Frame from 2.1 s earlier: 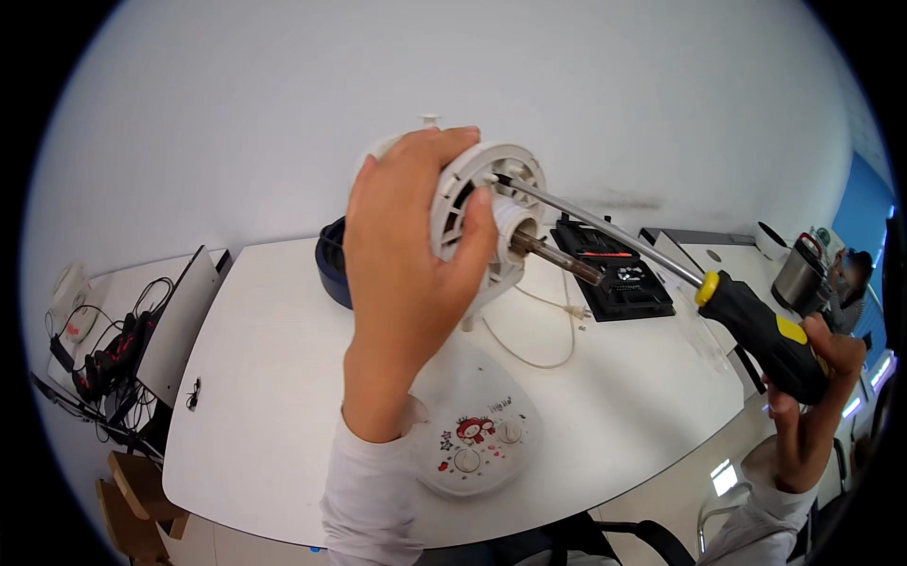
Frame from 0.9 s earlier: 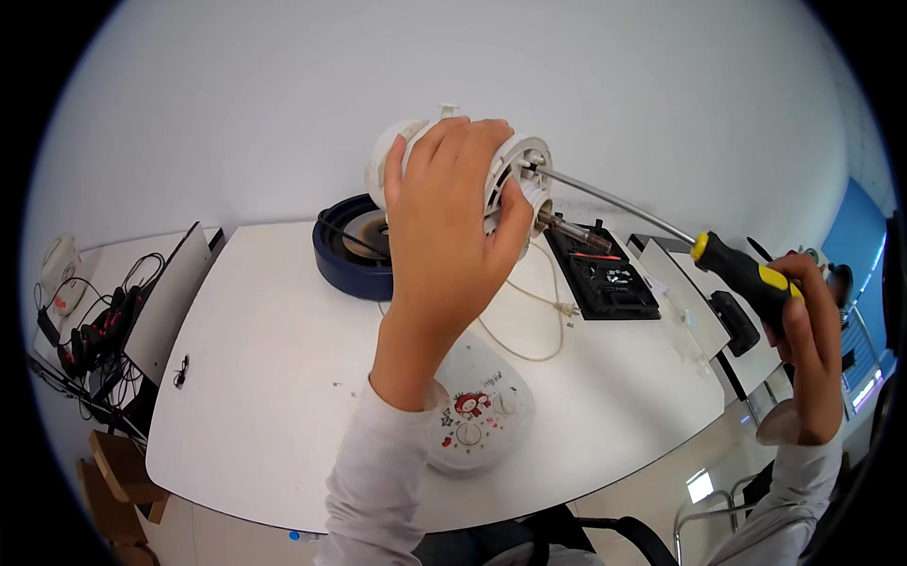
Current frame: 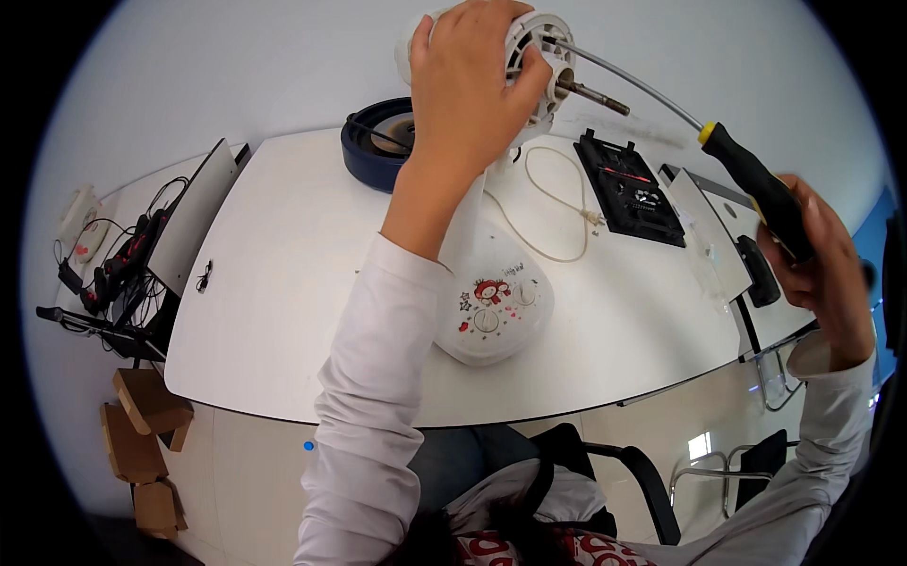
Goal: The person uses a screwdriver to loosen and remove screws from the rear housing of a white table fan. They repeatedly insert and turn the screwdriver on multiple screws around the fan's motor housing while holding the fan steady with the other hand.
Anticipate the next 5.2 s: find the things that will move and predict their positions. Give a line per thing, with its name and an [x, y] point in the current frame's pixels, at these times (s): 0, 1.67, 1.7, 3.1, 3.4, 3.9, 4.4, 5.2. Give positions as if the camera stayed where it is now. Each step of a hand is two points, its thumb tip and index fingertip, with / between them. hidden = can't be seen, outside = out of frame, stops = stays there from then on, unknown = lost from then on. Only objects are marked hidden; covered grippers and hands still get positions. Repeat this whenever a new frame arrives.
white table fan: [522, 130] [525, 141] [522, 139] [529, 149] [527, 143] [510, 157] [456, 164] [431, 163]
black and yellow screwdriver: [704, 132] [691, 164] [695, 168] [650, 307] stops
left hand: [532, 55]/[527, 14] [528, 66]/[528, 22] [523, 63]/[522, 20] [504, 51]/[499, 11] [509, 57]/[497, 13] [484, 155]/[457, 83] [523, 333]/[517, 296] [447, 351]/[455, 318]
right hand: [791, 204]/[767, 201] [764, 218]/[712, 228] [765, 229]/[723, 223] [594, 243]/[598, 234] [595, 242]/[598, 239] [593, 257]/[596, 254] [591, 271]/[593, 266] [592, 279]/[594, 274]

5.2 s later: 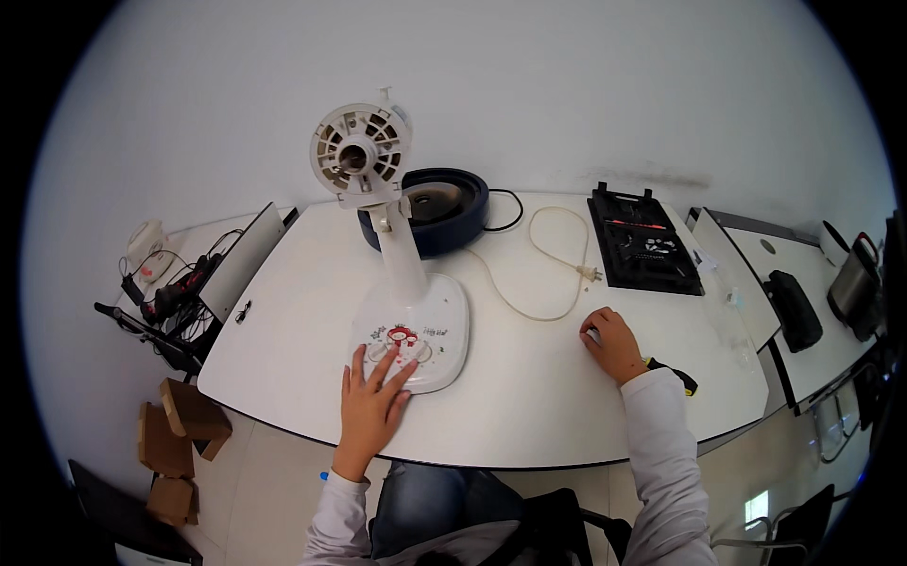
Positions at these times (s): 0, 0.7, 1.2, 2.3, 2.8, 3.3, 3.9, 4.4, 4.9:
black and yellow screwdriver: [655, 365] [655, 365] [655, 365] [658, 355] [573, 407] [554, 412] [543, 410] [491, 422] [436, 386]
small silver screw: hidden [488, 393] hidden [402, 388] [381, 406] [396, 414] [400, 408] [364, 389] [378, 263]
left hand: [411, 394]/[419, 365] [480, 408]/[478, 393] [482, 419]/[483, 413] [393, 391]/[399, 381] [372, 411]/[378, 401] [389, 419]/[389, 408] [378, 415]/[385, 405] [355, 395]/[363, 373] [418, 385]/[442, 369]
right hand: [585, 336]/[586, 332] [501, 392]/[502, 383] [490, 421]/[490, 410] [670, 370]/[674, 350] [600, 415]/[591, 392] [575, 423]/[568, 398] [565, 420]/[558, 397] [518, 441]/[513, 411] [452, 434]/[460, 390]

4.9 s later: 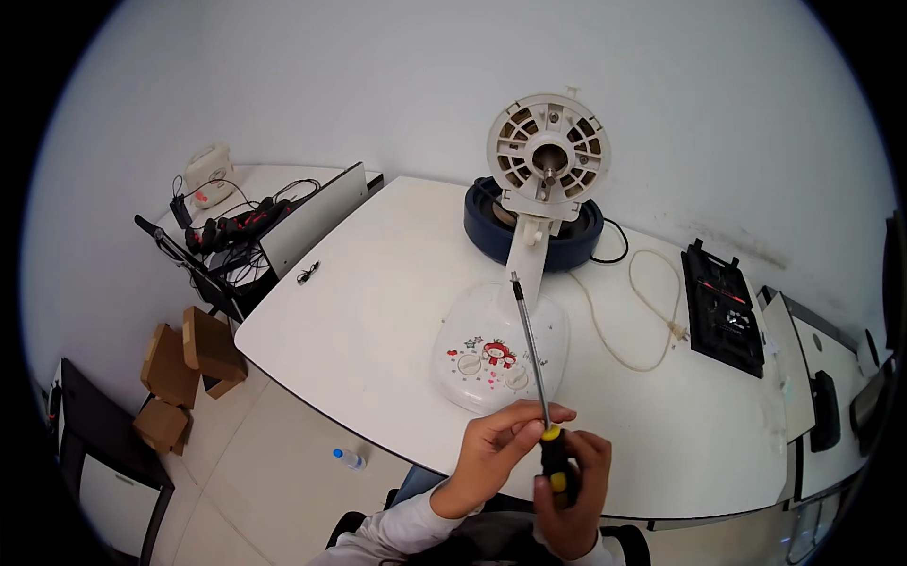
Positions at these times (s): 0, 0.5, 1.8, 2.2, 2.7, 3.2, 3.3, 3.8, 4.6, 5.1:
black and yellow screwdriver: [548, 427] [524, 342] [535, 395] [540, 388] [563, 402] [632, 422] [655, 405] [673, 178] [615, 189] [613, 199]
small silver screw: [513, 276] [521, 176] [491, 159] [500, 172] [528, 172] [653, 169] [679, 174] [688, 96] [600, 78] [599, 96]
left hand: [540, 427]/[559, 411] [494, 319]/[534, 329] [495, 163]/[496, 117] [497, 151]/[509, 125] [517, 211]/[474, 95] [534, 227]/[521, 82] [531, 221]/[533, 89] [531, 212]/[537, 90] [526, 215]/[543, 87] [529, 222]/[529, 82]
right hand: [545, 475]/[570, 436] [497, 486]/[513, 472] [492, 505]/[504, 503] [496, 499]/[509, 491] [509, 505]/[530, 499] [547, 514]/[581, 514] [571, 499]/[605, 492] [595, 262]/[638, 204] [561, 233]/[613, 129] [561, 236]/[617, 147]

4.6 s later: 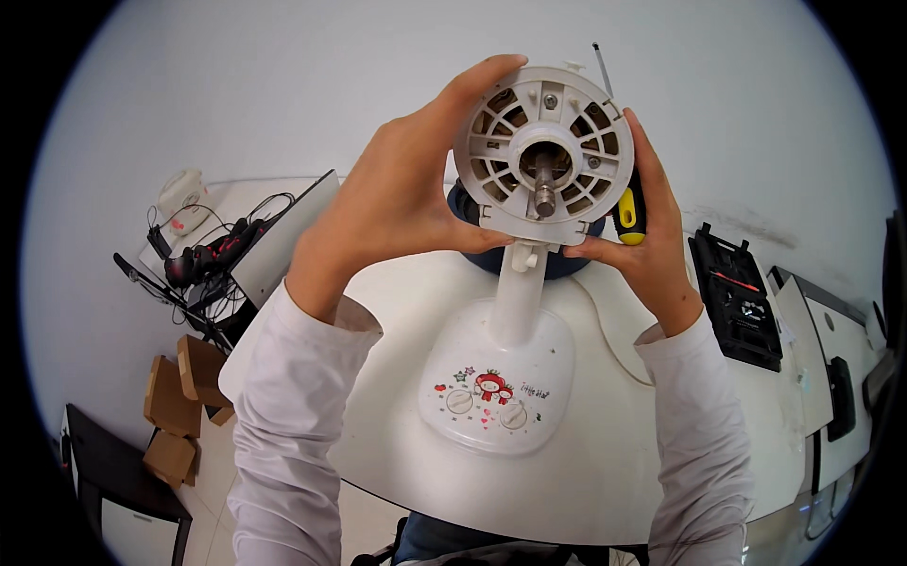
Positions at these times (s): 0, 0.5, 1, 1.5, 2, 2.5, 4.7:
white table fan: [526, 258] [526, 257] [521, 232] [518, 231] [521, 231] [555, 226] [546, 264]
black and yellow screwdriver: [629, 198] [624, 211] [640, 168] [633, 158] [636, 167] [626, 236] [805, 423]
small silver screw: [595, 45] [594, 69] [666, 79] [660, 63] [667, 75] hidden [577, 242]
left hand: [511, 237]/[518, 62] [515, 247]/[497, 57] [529, 253]/[529, 223] [516, 249]/[527, 253] [514, 256]/[526, 256] [563, 254]/[522, 204] [556, 286]/[511, 263]
right hand: [558, 255]/[617, 112] [558, 258]/[624, 135] [552, 246]/[583, 232] [529, 242]/[572, 231] [529, 241]/[579, 241] [569, 238]/[609, 212] unknown

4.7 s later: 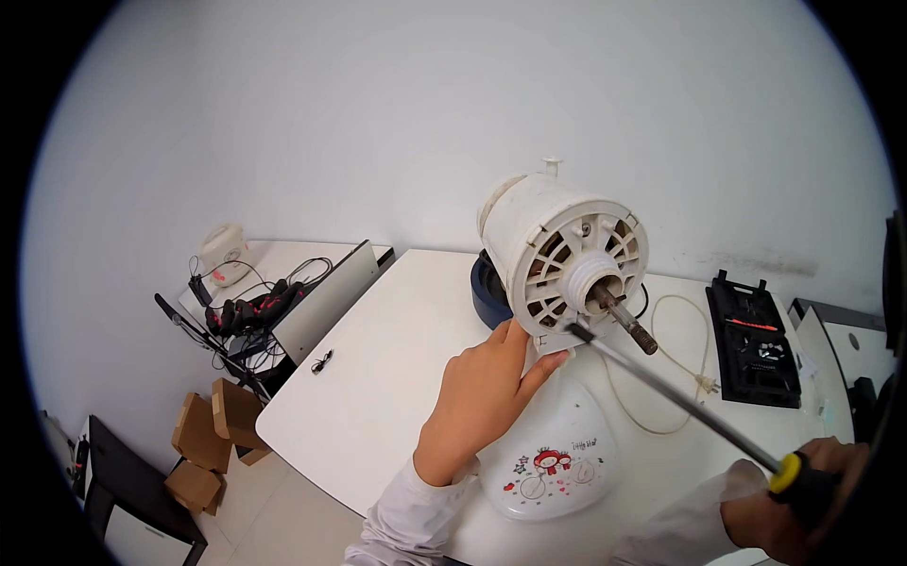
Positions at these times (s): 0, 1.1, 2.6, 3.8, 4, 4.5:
white table fan: [556, 337] [556, 334] [571, 320] [573, 329] stops
black and yellow screwdriver: [779, 470] [717, 437] [678, 451] [689, 445] [715, 432] [713, 443]
small silver screw: [568, 327] [546, 287] [585, 280] stops
left hand: [561, 358]/[524, 338] [561, 356]/[531, 313] [569, 348]/[548, 313] stops

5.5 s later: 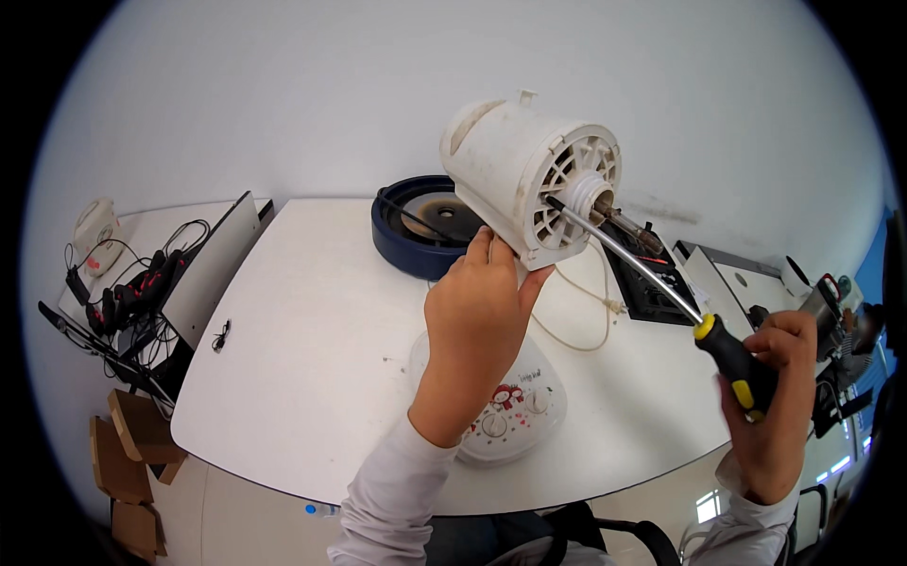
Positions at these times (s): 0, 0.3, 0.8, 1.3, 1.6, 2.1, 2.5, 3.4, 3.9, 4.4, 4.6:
white table fan: [534, 252] [533, 250] [534, 252] [531, 250] [529, 252] [529, 255] [529, 254] [519, 254] [523, 253] [516, 260] [512, 263]
black and yellow screwdriver: [701, 324] [705, 308] [683, 331] [621, 369] [589, 382] [604, 377] [662, 345] [689, 333] [685, 343] [690, 346] [687, 371]
small silver screw: [548, 200] [547, 192] [547, 200] [538, 195] [531, 196] [530, 198] [529, 200] [520, 191] [525, 191] [524, 198] [518, 195]
left hand: [541, 266]/[510, 239] [540, 260]/[509, 236] [543, 262]/[512, 241] [538, 263]/[507, 242] [534, 262]/[505, 244] [536, 271]/[501, 244] [538, 265]/[509, 252] [530, 271]/[498, 244] [534, 269]/[501, 242] [531, 272]/[495, 248] [530, 273]/[493, 259]
right hand: [716, 390]/[754, 331] [732, 373]/[758, 321] [697, 389]/[719, 345] [661, 409]/[610, 414] [615, 430]/[570, 420] [621, 433]/[600, 397] [674, 416]/[693, 358] [722, 411]/[740, 338] [713, 461]/[757, 431] [740, 471]/[808, 411] [735, 485]/[798, 419]

